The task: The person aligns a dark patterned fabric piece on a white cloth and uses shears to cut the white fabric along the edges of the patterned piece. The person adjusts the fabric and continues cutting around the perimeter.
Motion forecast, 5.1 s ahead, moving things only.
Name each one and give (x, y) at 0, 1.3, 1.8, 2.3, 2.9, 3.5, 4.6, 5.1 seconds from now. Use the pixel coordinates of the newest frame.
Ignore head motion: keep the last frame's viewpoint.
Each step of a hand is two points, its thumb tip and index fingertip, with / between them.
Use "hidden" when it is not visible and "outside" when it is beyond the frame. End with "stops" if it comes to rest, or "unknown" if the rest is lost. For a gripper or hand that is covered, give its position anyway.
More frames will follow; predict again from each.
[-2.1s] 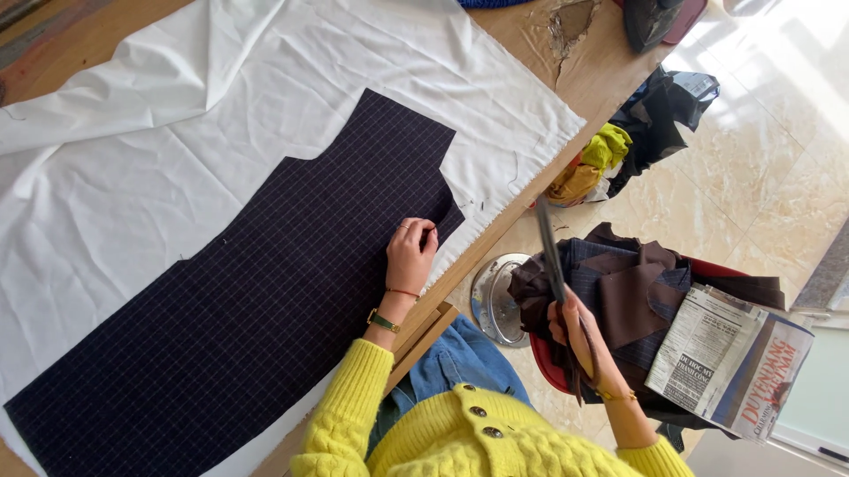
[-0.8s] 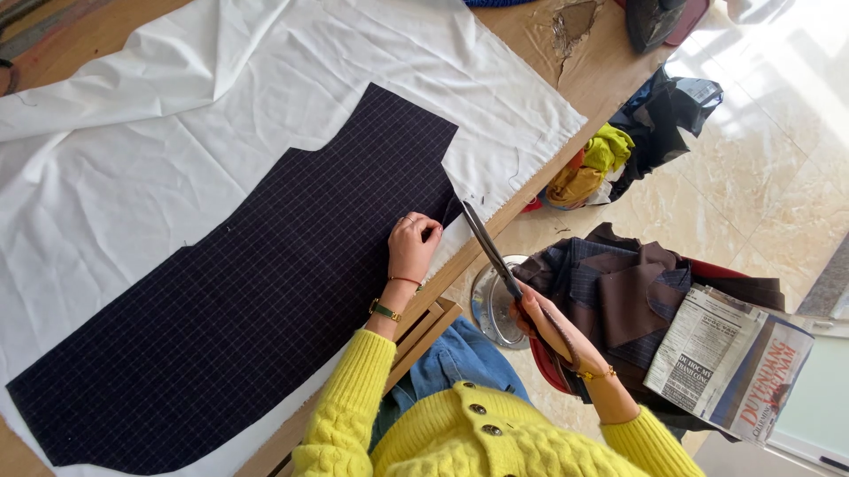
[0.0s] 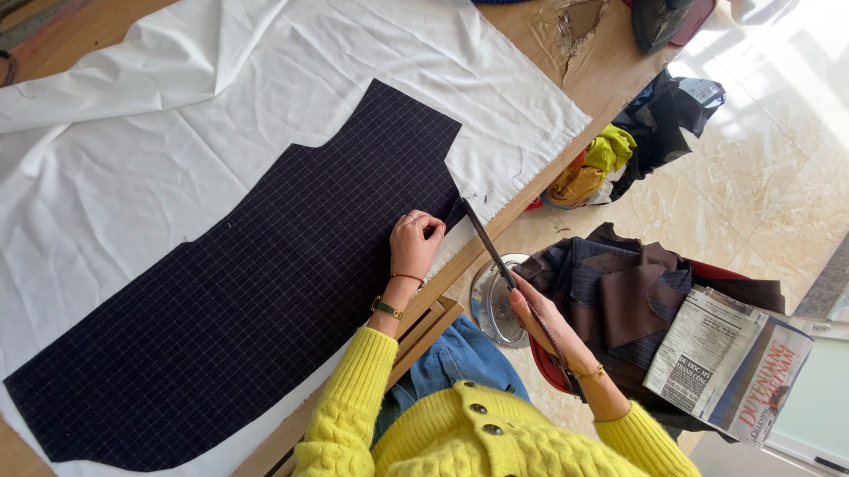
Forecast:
large tailor's shears: (513, 288) (549, 303) (539, 288) (540, 292) (544, 291) (557, 317) (514, 282) (497, 259)
left hand: (443, 228)/(441, 228) (438, 266)/(434, 243) (443, 246)/(442, 238) (445, 228)/(444, 228) (503, 315)/(504, 294) (472, 281)/(468, 258) (475, 275)/(471, 236) (476, 274)/(470, 235)
right hand: (514, 291)/(508, 272) (569, 311)/(537, 332) (557, 289)/(523, 290) (555, 283)/(522, 309) (561, 289)/(538, 314) (587, 313)/(542, 315) (512, 290)/(505, 272) (500, 267)/(490, 253)

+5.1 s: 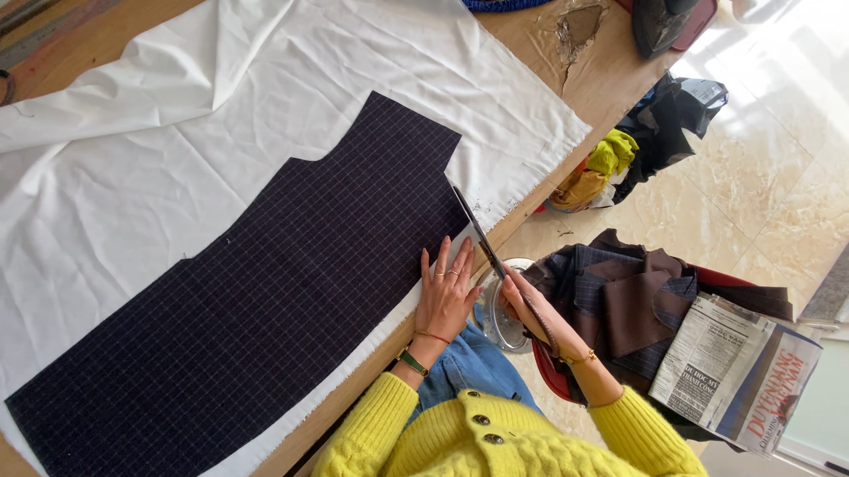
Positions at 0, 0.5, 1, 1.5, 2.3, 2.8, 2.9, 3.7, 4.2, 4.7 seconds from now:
large tailor's shears: (501, 270) (497, 265) (490, 255) (497, 265) (558, 264) (570, 245) (571, 234) (549, 181) (526, 182) (515, 195)
left hand: (481, 286)/(474, 247) (479, 285)/(473, 247) (478, 285)/(471, 247) (477, 285)/(472, 248) (486, 293)/(487, 265) (481, 298)/(485, 288) (476, 302)/(481, 289) (474, 266)/(463, 250) (484, 255)/(473, 243) (485, 256)/(475, 243)
right hand: (505, 279)/(494, 264) (501, 273)/(491, 260) (487, 256)/(482, 245) (501, 263)/(488, 255) (573, 264)/(553, 257) (592, 238)/(560, 251) (592, 227)/(560, 229) (574, 166)/(541, 184) (549, 170)/(510, 189) (539, 189)/(497, 201)

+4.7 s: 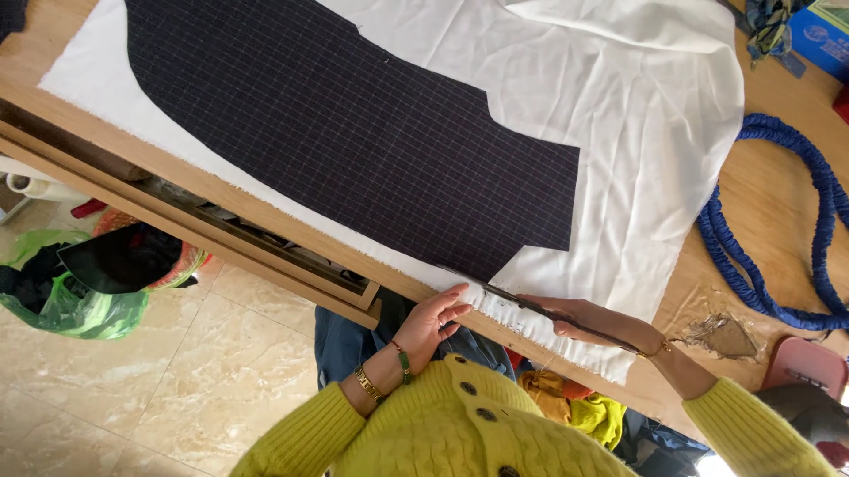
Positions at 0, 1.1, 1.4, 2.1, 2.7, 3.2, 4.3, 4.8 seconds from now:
large tailor's shears: (533, 306) (483, 283) (465, 278) (430, 267) (411, 260) (413, 259) (376, 252) (374, 248)
wooden table drawer: (192, 225) (192, 225) (192, 225) (192, 225) (192, 225) (120, 233) hidden hidden
left hand: (457, 299)/(466, 286) (455, 300)/(465, 289) (453, 301)/(463, 291) (454, 302)/(463, 292) (364, 272)/(364, 266) (284, 227)/(282, 231) (295, 223)/(291, 219) (299, 218)/(299, 224)
right hand: (551, 325)/(518, 293) (490, 290)/(472, 271) (469, 290)/(452, 264) (436, 265)/(425, 252) (409, 259)/(402, 251) (413, 268)/(402, 245) (377, 238)/(398, 269) (370, 234)/(397, 268)

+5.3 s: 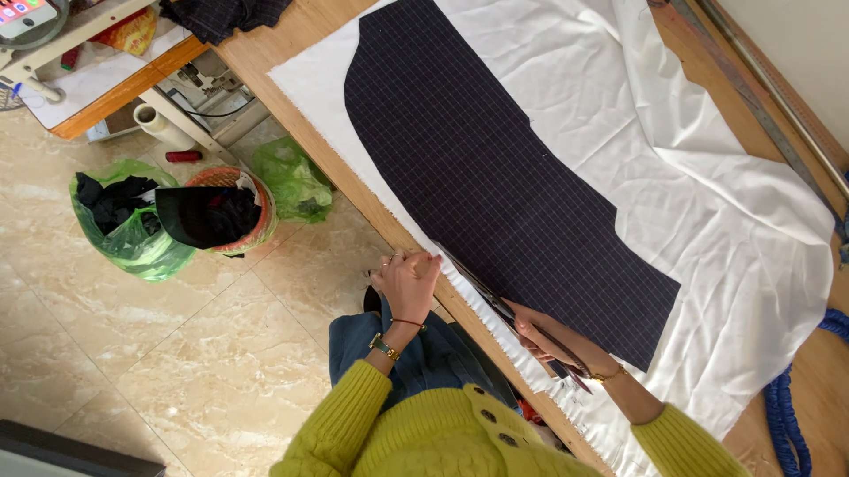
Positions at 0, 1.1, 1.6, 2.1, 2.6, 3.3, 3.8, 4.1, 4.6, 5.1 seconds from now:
large tailor's shears: (508, 314) (475, 280) (464, 262) (454, 254) (440, 237) (427, 230) (408, 208) (393, 189) (389, 188) (386, 181)
left hand: (439, 258)/(431, 264) (432, 263)/(422, 266) (427, 266)/(418, 269) (423, 268)/(416, 270) (423, 267)/(416, 271) (417, 270)/(414, 271) (414, 273)/(411, 273) (407, 269)/(406, 269) (301, 145)/(294, 153) (300, 95)/(248, 78)
right hand: (508, 309)/(497, 310) (474, 275)/(460, 268) (465, 260)/(447, 259) (453, 256)/(444, 241) (440, 238)/(430, 232) (429, 229)/(417, 228) (405, 206)/(402, 205) (394, 190)/(384, 214) (387, 179)/(375, 204) (382, 174)/(379, 183)

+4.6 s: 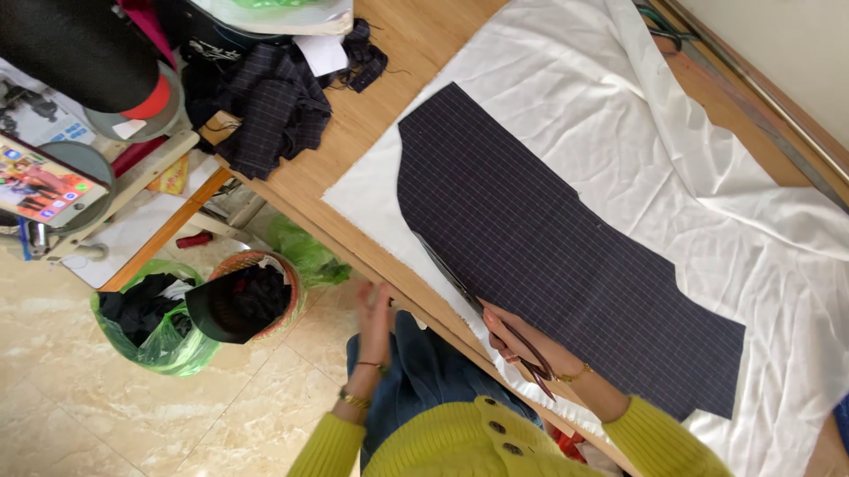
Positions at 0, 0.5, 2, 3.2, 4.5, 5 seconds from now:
large tailor's shears: (482, 310) (475, 301) (449, 286) (398, 254) (386, 221) (403, 213)
white fabric offcut strip: hidden hidden hidden (424, 273) (414, 245) (380, 195)
left hand: (387, 282)/(369, 280) (381, 237)/(326, 227) (372, 210)/(343, 184) (354, 199)/(341, 176) (345, 192)/(337, 170) (346, 192)/(338, 169)
right hand: (483, 306)/(467, 324) (476, 300)/(462, 297) (445, 286)/(445, 279) (396, 252)/(398, 256) (393, 209)/(373, 239) (407, 199)/(396, 225)

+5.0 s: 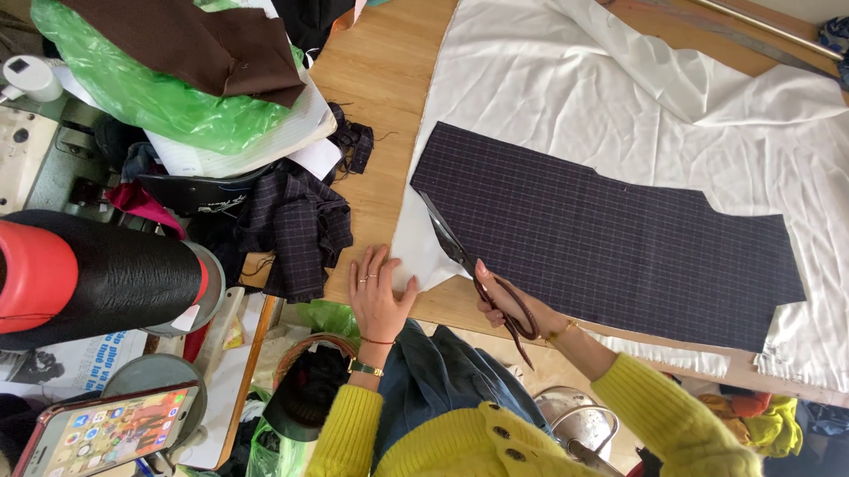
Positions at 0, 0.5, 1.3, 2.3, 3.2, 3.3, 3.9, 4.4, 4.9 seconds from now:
large tailor's shears: (474, 272) (480, 255) (496, 277) (767, 380) outside outside (815, 402) (763, 351) (749, 320)
dark plaid fabric piece: (600, 244) (600, 244) (600, 244) (600, 244) (571, 245) (570, 244) (561, 229) (579, 237) (628, 233)
white fabric offcut strip: (444, 265) (438, 268) (446, 276) (728, 360) outside stops
left hand: (413, 277)/(398, 262) (412, 277)/(398, 262) (425, 286)/(422, 287) (734, 384)/(735, 381) (748, 338)/(757, 332) (750, 335)/(755, 330) (747, 304)/(732, 303) (727, 297)/(724, 299) (763, 290)/(760, 292)
right hand: (477, 262)/(466, 282) (477, 242)/(471, 262) (494, 283)/(497, 304) (752, 395)/(749, 394) outside outside (847, 411)/(780, 389) (800, 353)/(738, 338) (774, 319)/(722, 308)

